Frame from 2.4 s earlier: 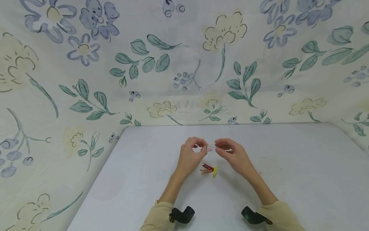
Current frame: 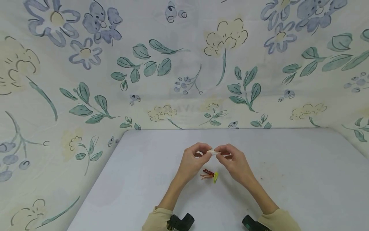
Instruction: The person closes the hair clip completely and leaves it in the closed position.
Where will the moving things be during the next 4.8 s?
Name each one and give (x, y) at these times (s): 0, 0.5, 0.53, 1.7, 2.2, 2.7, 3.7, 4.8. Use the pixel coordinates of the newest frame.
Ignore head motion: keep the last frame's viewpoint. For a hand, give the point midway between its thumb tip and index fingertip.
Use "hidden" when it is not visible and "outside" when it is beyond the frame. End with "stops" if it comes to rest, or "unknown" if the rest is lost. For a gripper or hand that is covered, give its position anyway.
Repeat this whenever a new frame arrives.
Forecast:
left hand: (202, 151) (202, 151) (202, 151) (200, 153) (198, 149) (197, 153) (196, 157) (194, 155)

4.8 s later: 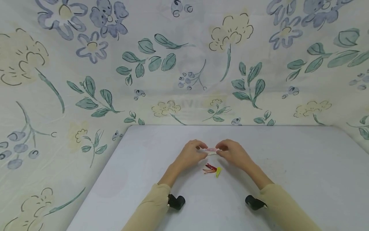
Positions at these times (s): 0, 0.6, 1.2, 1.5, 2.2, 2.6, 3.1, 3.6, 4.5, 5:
red hair clip: (212, 167) (212, 167) (212, 167) (212, 167) (212, 166) (212, 166) (213, 164) (213, 162) (218, 147) (220, 142)
left hand: (197, 150) (197, 156) (199, 162) (200, 164) (198, 165) (197, 164) (198, 163) (200, 159) (205, 146) (207, 141)
right hand: (207, 150) (210, 154) (206, 160) (205, 163) (204, 165) (204, 165) (204, 164) (205, 162) (211, 146) (214, 142)

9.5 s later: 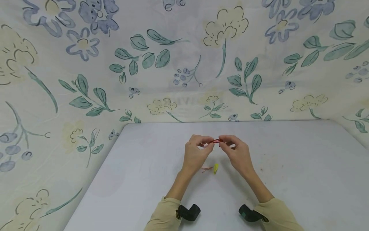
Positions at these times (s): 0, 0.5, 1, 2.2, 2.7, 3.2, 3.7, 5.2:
red hair clip: (217, 141) (217, 143) (217, 143) (225, 143) (226, 147) (226, 148) (226, 148) hidden
left hand: (204, 141) (204, 142) (204, 143) (212, 143) (212, 147) (211, 148) (211, 148) (199, 143)
right hand: (210, 140) (210, 142) (210, 143) (218, 143) (219, 147) (218, 148) (218, 148) (210, 149)

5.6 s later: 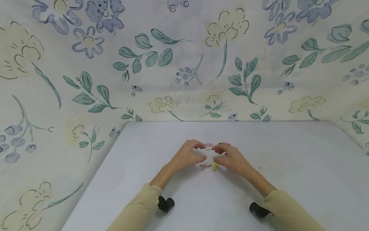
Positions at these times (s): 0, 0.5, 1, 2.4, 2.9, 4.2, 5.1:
orange hair clip: (206, 166) (206, 166) (206, 166) (206, 162) (208, 153) (221, 135) (220, 137)
left hand: (196, 151) (194, 161) (193, 167) (192, 161) (195, 151) (209, 135) (207, 136)
right hand: (204, 153) (202, 160) (201, 165) (200, 163) (202, 154) (215, 135) (215, 137)

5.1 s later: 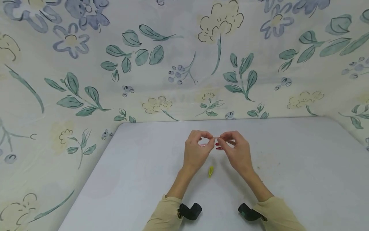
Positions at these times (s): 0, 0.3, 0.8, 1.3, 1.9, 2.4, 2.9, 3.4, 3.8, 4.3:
left hand: (203, 137) (203, 138) (203, 140) (204, 139) (201, 139) (201, 139) (201, 140) (200, 142) stops
right hand: (210, 137) (210, 138) (210, 140) (210, 139) (208, 139) (208, 139) (207, 140) (205, 141) (205, 143) (203, 143)

